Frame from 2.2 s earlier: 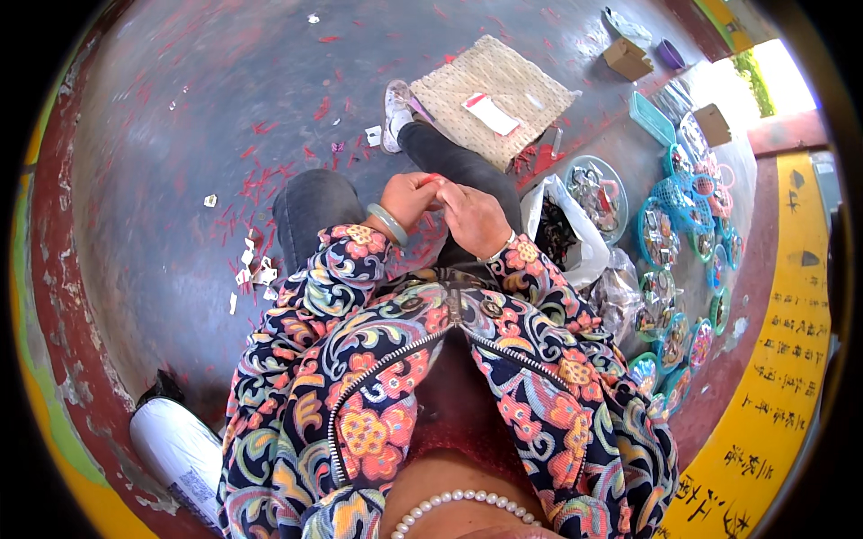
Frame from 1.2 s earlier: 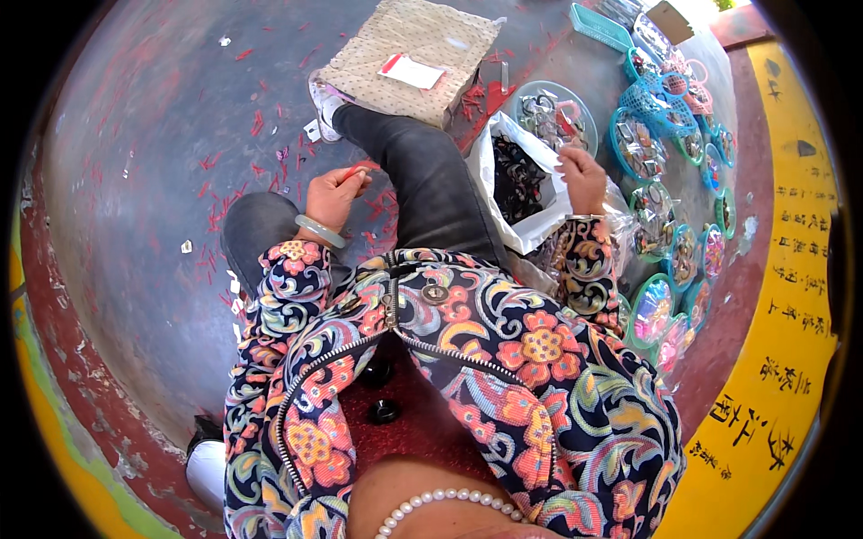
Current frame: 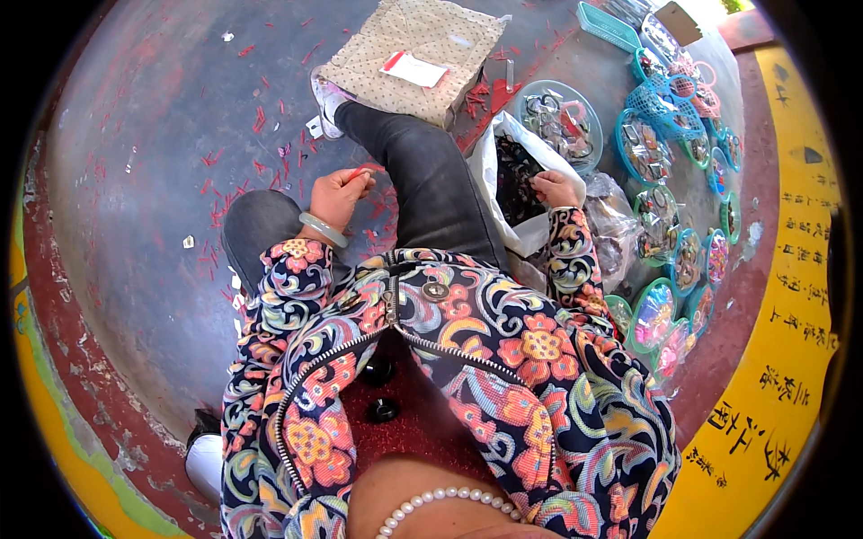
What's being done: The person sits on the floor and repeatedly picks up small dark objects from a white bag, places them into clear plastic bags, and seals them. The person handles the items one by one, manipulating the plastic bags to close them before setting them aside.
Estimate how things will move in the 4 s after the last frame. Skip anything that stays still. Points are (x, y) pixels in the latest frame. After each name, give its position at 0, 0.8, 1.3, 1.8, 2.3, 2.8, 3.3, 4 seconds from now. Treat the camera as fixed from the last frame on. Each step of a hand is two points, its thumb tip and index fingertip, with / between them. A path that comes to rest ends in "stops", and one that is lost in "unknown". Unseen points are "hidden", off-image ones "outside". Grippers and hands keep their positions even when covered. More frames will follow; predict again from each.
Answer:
small clear plastic bag with red strip: (364, 174) (366, 172) (364, 175) (364, 175) (367, 175) (369, 175) (372, 174) (392, 201)
dark hair tie with bead and blue bow: hidden hidden hidden hidden hidden (545, 153) (540, 139) (420, 170)
left hand: (364, 174)/(370, 175) (366, 174)/(372, 172) (366, 174)/(372, 174) (366, 175)/(372, 173) (368, 174)/(373, 175) (368, 176)/(373, 174) (371, 175)/(377, 174) (378, 190)/(393, 184)
right hand: (534, 178)/(533, 179) (565, 156)/(560, 154) (578, 158)/(571, 158) (525, 178)/(523, 176) (510, 188)/(510, 182) (548, 161)/(546, 152) (553, 150)/(543, 141) (435, 169)/(432, 167)

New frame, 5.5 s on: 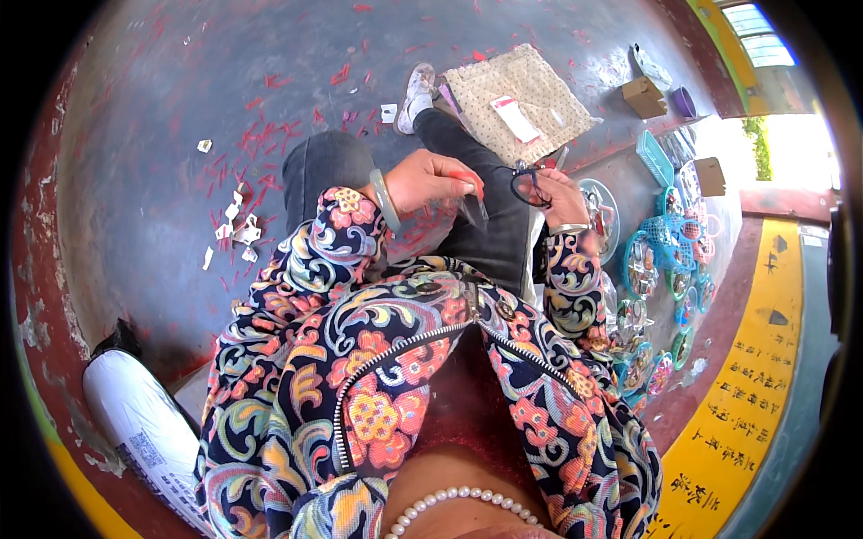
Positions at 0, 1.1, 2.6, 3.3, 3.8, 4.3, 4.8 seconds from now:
small clear plastic bag with red strip: (472, 202) (468, 174) (473, 204) (471, 200) (474, 221) (474, 220) (478, 210)
dark hair tie with bead and blue bow: (529, 186) (505, 184) (486, 165) (491, 174) (496, 180) (517, 183) (506, 183)
left hand: (469, 188)/(477, 192) (448, 153)/(459, 157) (468, 186)/(477, 187) (468, 198)/(479, 202) (474, 213)/(481, 217) (472, 205)/(479, 210) (474, 194)/(482, 196)
right hand: (539, 172)/(531, 176) (523, 186)/(519, 182) (503, 177)/(497, 175) (486, 186)/(479, 176) (491, 184)/(488, 167) (517, 176)/(503, 168) (512, 185)/(511, 176)

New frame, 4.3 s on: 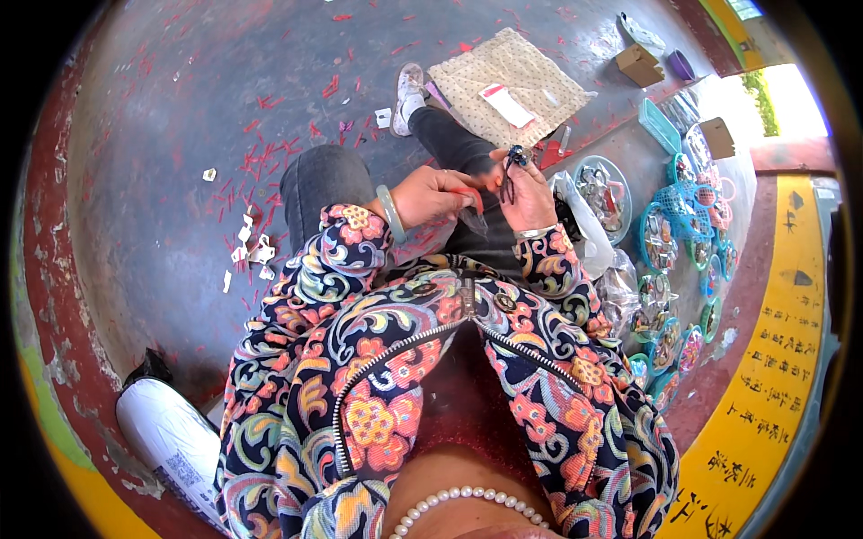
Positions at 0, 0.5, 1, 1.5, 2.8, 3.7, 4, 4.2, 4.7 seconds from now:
small clear plastic bag with red strip: (472, 214) (474, 203) (479, 202) (479, 192) (477, 194) (464, 192) (466, 195) (466, 197) (458, 211)
dark hair tie with bead and blue bow: (511, 171) (500, 172) (496, 171) (496, 165) (522, 179) (528, 178) (510, 186) (495, 182) (458, 185)
left hand: (468, 200)/(476, 203) (467, 188)/(476, 189) (463, 179)/(481, 171) (458, 172)/(477, 164) (453, 170)/(470, 177) (458, 184)/(458, 187) (456, 188)/(453, 192) stops
right hand: (510, 164)/(495, 157) (507, 173)/(505, 164) (508, 175)/(508, 155) (499, 176)/(502, 154) (530, 169)/(515, 167) (536, 170)/(517, 166) (520, 176)/(506, 172) (510, 182)/(502, 174) (470, 195)/(470, 186)

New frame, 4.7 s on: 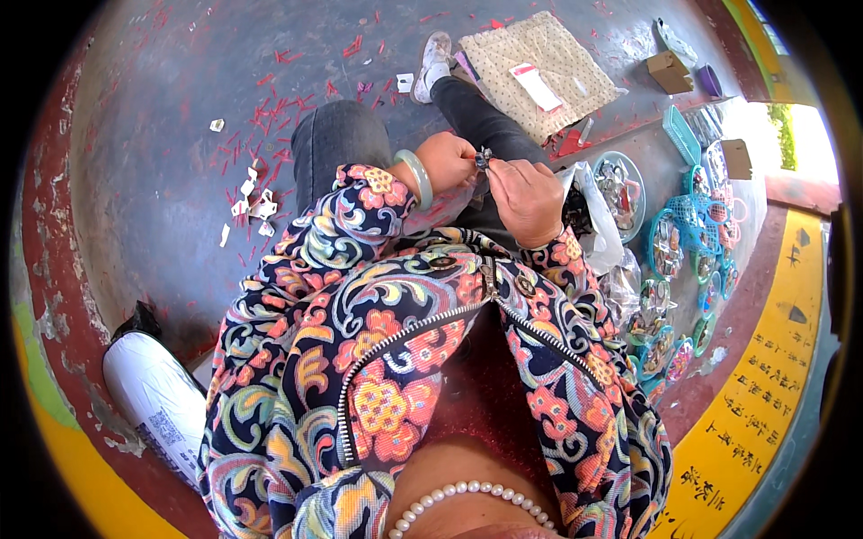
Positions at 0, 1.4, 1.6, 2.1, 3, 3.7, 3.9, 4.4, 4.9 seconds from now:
dark hair tie with bead and blue bow: (484, 160) (479, 189) (481, 183) (485, 189) (485, 184) (484, 176) (491, 176) (483, 171) (486, 170)
left hand: (477, 164)/(478, 171) (485, 171)/(483, 180) (483, 167)/(482, 177) (489, 170)/(490, 184) (486, 170)/(487, 183) (483, 156)/(490, 170) (483, 154)/(491, 167) (479, 163)/(479, 172) (483, 156)/(484, 171)
right hand: (495, 173)/(497, 163) (494, 186)/(495, 184) (497, 178)/(497, 173) (497, 184)/(495, 178) (493, 183)/(493, 177) (511, 171)/(509, 157) (515, 176)/(515, 139) (492, 179)/(493, 155) (489, 166)/(496, 154)

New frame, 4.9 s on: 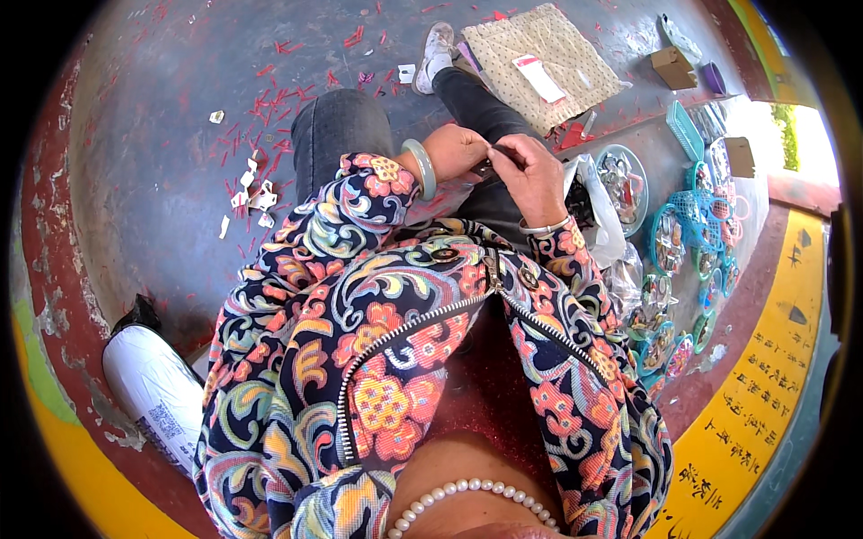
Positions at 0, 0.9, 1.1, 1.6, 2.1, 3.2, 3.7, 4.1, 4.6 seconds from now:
small clear plastic bag with red strip: (485, 164) (488, 162) (485, 163) (482, 161) (482, 163) (481, 163) (499, 157) (508, 151) (503, 134)
dark hair tie with bead and blue bow: (491, 160) (489, 164) (486, 165) (481, 163) (482, 166) (481, 163) (500, 161) (512, 154) (509, 140)
left hand: (488, 146)/(489, 161) (490, 140)/(495, 154) (488, 141)/(494, 156) (487, 138)/(494, 150) (488, 137)/(494, 150) (488, 134)/(496, 150) (497, 128)/(495, 131) (497, 169)/(506, 159) (489, 160)/(497, 148)
right hand: (494, 157)/(501, 144) (508, 159)/(505, 148) (498, 163)/(496, 150) (498, 159)/(500, 148) (498, 157)/(499, 148) (494, 165)/(494, 150) (519, 159)/(519, 152) (546, 139)/(539, 116) (531, 158)/(532, 136)

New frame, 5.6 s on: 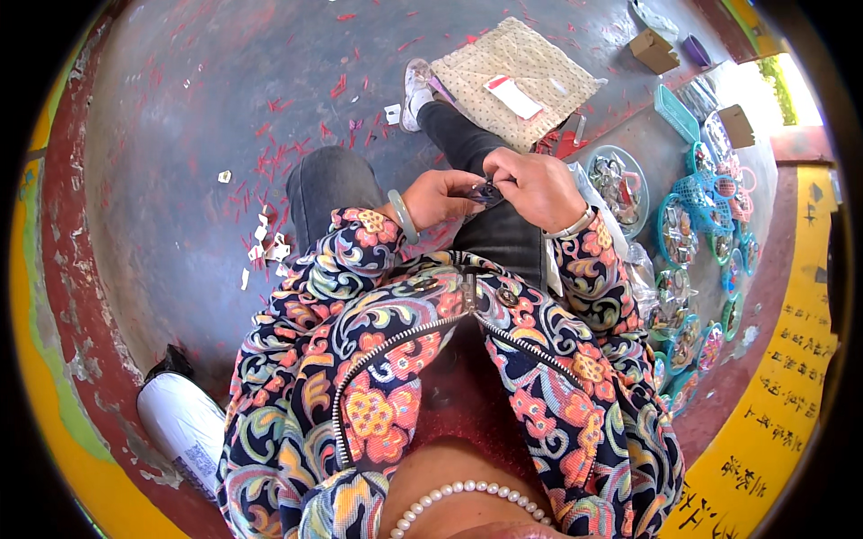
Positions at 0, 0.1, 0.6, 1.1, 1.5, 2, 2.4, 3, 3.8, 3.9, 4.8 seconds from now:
small clear plastic bag with red strip: (483, 193) (480, 193) (470, 195) (470, 193) (473, 192) (472, 205) (468, 216) (471, 218) (470, 200) (467, 200) (469, 214)
left hand: (475, 207)/(489, 188) (477, 205)/(489, 188) (475, 189)/(483, 183) (476, 184)/(488, 174) (476, 183)/(487, 175) (483, 198)/(492, 192) (481, 202)/(488, 198) (477, 214)/(483, 208) (471, 187)/(479, 180) (470, 188)/(476, 181) (476, 210)/(486, 191)
right hand: (506, 178)/(496, 167) (502, 179)/(492, 167) (493, 170)/(478, 155) (504, 167)/(499, 149) (502, 191)/(505, 172) (506, 184)/(501, 177) (493, 203)/(489, 195) (474, 195)/(474, 201) (492, 200)/(494, 174) (496, 197)/(498, 176) (492, 189)/(488, 184)

